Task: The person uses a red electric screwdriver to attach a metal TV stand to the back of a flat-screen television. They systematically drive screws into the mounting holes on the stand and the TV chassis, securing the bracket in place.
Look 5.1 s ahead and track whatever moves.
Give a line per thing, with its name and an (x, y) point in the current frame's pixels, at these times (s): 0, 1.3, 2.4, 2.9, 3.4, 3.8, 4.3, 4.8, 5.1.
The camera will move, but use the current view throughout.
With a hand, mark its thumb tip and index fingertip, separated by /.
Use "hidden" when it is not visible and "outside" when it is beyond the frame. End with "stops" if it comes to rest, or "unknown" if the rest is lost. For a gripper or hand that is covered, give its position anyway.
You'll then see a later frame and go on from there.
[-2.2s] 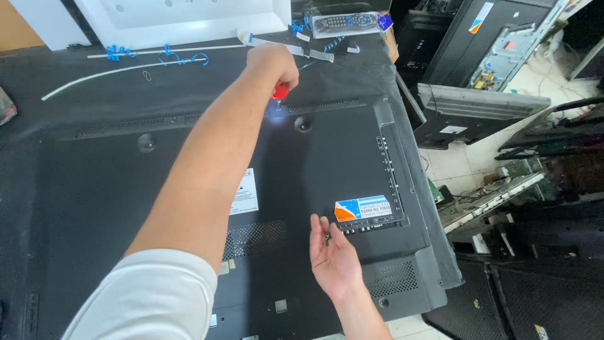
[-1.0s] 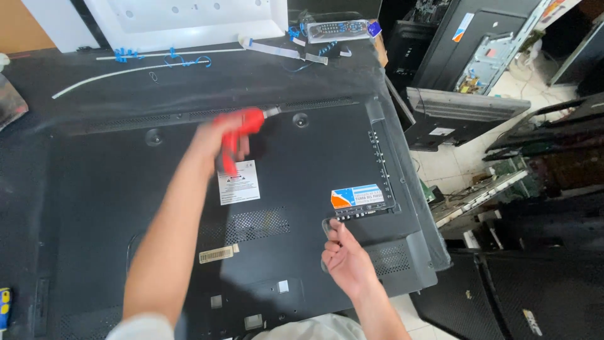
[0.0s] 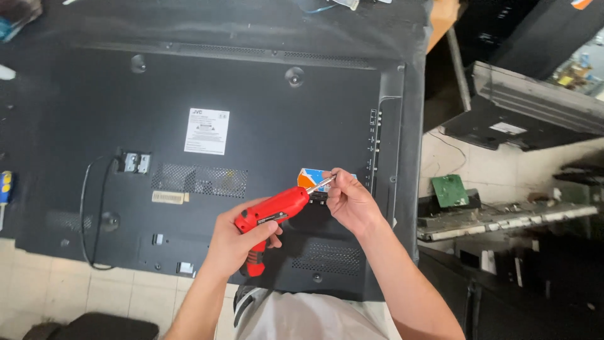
red electric screwdriver: (274, 210) (370, 68) (426, 42) (424, 47) (421, 53) (421, 52) (420, 54) (403, 54) (372, 107)
small black screw: (335, 176) (382, 72) hidden hidden hidden hidden hidden hidden hidden
left hand: (276, 226)/(274, 203) (382, 83)/(363, 72) (416, 53)/(405, 59) (425, 51)/(414, 53) (426, 53)/(418, 56) (427, 53)/(419, 55) (427, 54)/(420, 54) (417, 53)/(405, 61) (384, 117)/(368, 116)
right hand: (339, 173)/(333, 172) (374, 74)/(376, 64) (385, 76)/(381, 73) (386, 135)/(362, 135) (379, 165)/(365, 156) (387, 171)/(372, 162) (386, 180)/(381, 169) (395, 180)/(394, 175) (404, 186)/(401, 177)

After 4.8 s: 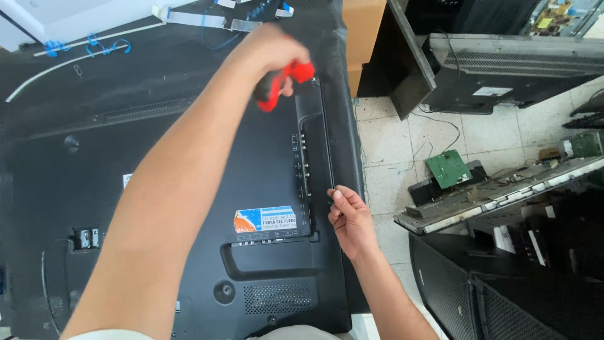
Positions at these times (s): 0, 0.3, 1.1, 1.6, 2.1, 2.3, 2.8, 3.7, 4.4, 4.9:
red electric screwdriver: (291, 73) (264, 141) (263, 261) (280, 254) (305, 224) (313, 217) (336, 204) hidden (327, 219) (273, 253)
small black screw: hidden hidden (325, 229) (326, 220) (327, 201) (328, 198) hidden hidden hidden hidden
left hand: (305, 67)/(297, 78) (275, 149)/(267, 148) (264, 283)/(261, 255) (288, 271)/(277, 243) (308, 242)/(294, 224) (310, 235)/(297, 228) (330, 223)/(322, 207) (323, 203)/(323, 204) (321, 219)/(315, 220) (284, 263)/(271, 268)
right hand: (336, 195)/(336, 188) (349, 198)/(347, 188) (330, 226)/(321, 224) (327, 215)/(319, 214) (327, 205)/(321, 196) (326, 204)/(321, 197) (326, 210)/(321, 198) (342, 292)/(337, 272) (367, 301)/(355, 284) (369, 291)/(359, 285)

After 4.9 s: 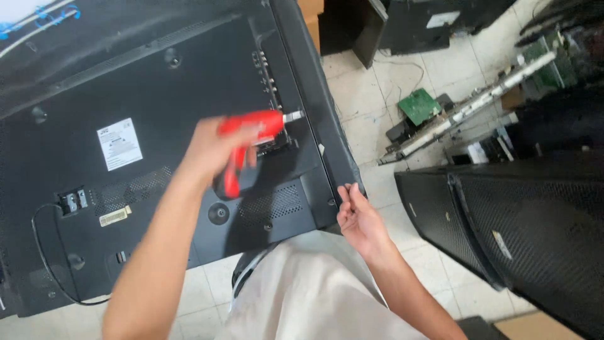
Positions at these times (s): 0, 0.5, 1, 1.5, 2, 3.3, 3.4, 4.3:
red electric screwdriver: (251, 128) (273, 223) (278, 229) (297, 247) (309, 229) (330, 210) (331, 210) (226, 256)
small black screw: hidden (330, 196) (334, 204) (328, 213) (329, 205) hidden hidden hidden
left hand: (263, 134)/(254, 147) (277, 245)/(272, 218) (281, 251)/(277, 226) (293, 261)/(292, 234) (309, 246)/(302, 228) (325, 224)/(309, 217) (325, 222)/(310, 216) (228, 273)/(228, 252)
right hand: (356, 186)/(346, 187) (337, 189)/(327, 195) (339, 196)/(329, 200) (332, 205)/(324, 208) (330, 208)/(320, 199) (326, 216)/(327, 228) (326, 216)/(329, 228) (378, 212)/(374, 200)

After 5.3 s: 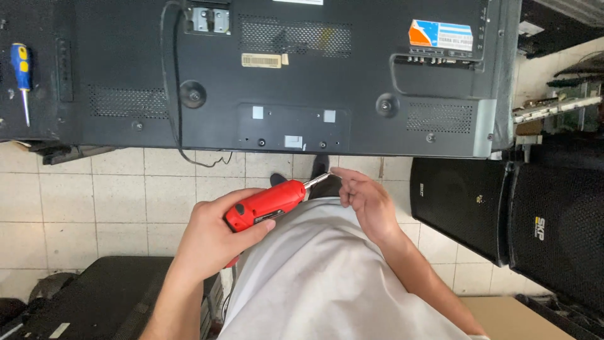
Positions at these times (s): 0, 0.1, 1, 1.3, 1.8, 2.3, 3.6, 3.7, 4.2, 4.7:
red electric screwdriver: (267, 204) (258, 206) (276, 177) (257, 186) (161, 184) (98, 182) (221, 184) (222, 179) (224, 159) (231, 149)
small black screw: hidden hidden (326, 145) (311, 142) (249, 139) (198, 145) (248, 147) (247, 147) (248, 144) hidden
left hand: (270, 224)/(266, 196) (261, 226)/(256, 198) (285, 195)/(271, 169) (267, 206)/(252, 182) (163, 203)/(165, 178) (97, 199)/(103, 174) (227, 197)/(212, 173) (226, 192)/(215, 169) (217, 171)/(216, 158) (220, 163)/(208, 160)
right hand: (354, 186)/(334, 173) (345, 180)/(327, 170) (330, 141)/(324, 143) (314, 138)/(308, 139) (254, 137)/(250, 139) (200, 140)/(199, 144) (249, 154)/(235, 151) (248, 153)/(235, 149) (249, 150)/(236, 147) (247, 152)/(240, 152)

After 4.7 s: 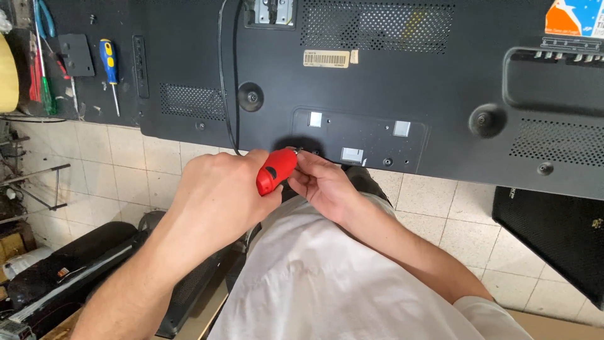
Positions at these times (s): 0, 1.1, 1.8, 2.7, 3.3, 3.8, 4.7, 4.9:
red electric screwdriver: (277, 169) (279, 166) (269, 166) (204, 218) (148, 207) (152, 225) (161, 218) (179, 202)
left hand: (263, 185)/(252, 180) (272, 183)/(252, 180) (263, 185)/(243, 185) (209, 235)/(205, 217) (149, 223)/(150, 199) (151, 243)/(153, 213) (161, 236)/(164, 208) (179, 219)/(182, 193)
right hand: (299, 158)/(292, 156) (302, 157)/(305, 156) (296, 171)/(292, 172) (320, 143)/(312, 147) (287, 200)/(292, 192) (243, 201)/(248, 193) (234, 193)/(239, 188) (252, 179)/(258, 175)

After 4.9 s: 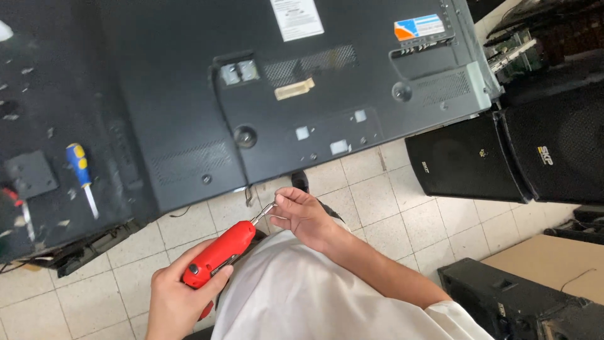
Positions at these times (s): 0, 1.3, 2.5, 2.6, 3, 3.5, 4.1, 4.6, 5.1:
red electric screwdriver: (220, 253) (204, 174) (25, 241) (24, 241) (19, 244) (16, 250) (11, 251) (5, 257) (9, 251)
left hand: (227, 270)/(219, 244) (225, 181)/(198, 174) (40, 247)/(16, 237) (38, 247)/(16, 237) (33, 248)/(12, 239) (31, 256)/(8, 246) (26, 256)/(3, 245) (20, 262)/(0, 251) (22, 257)/(3, 245)
right hand: (278, 199)/(279, 197) (239, 88)/(230, 84) (40, 92)/(35, 92) (39, 92)/(34, 91) outside (21, 90)/(25, 92) (30, 55)/(38, 50) (13, 26)/(28, 26) (33, 62)/(45, 65)

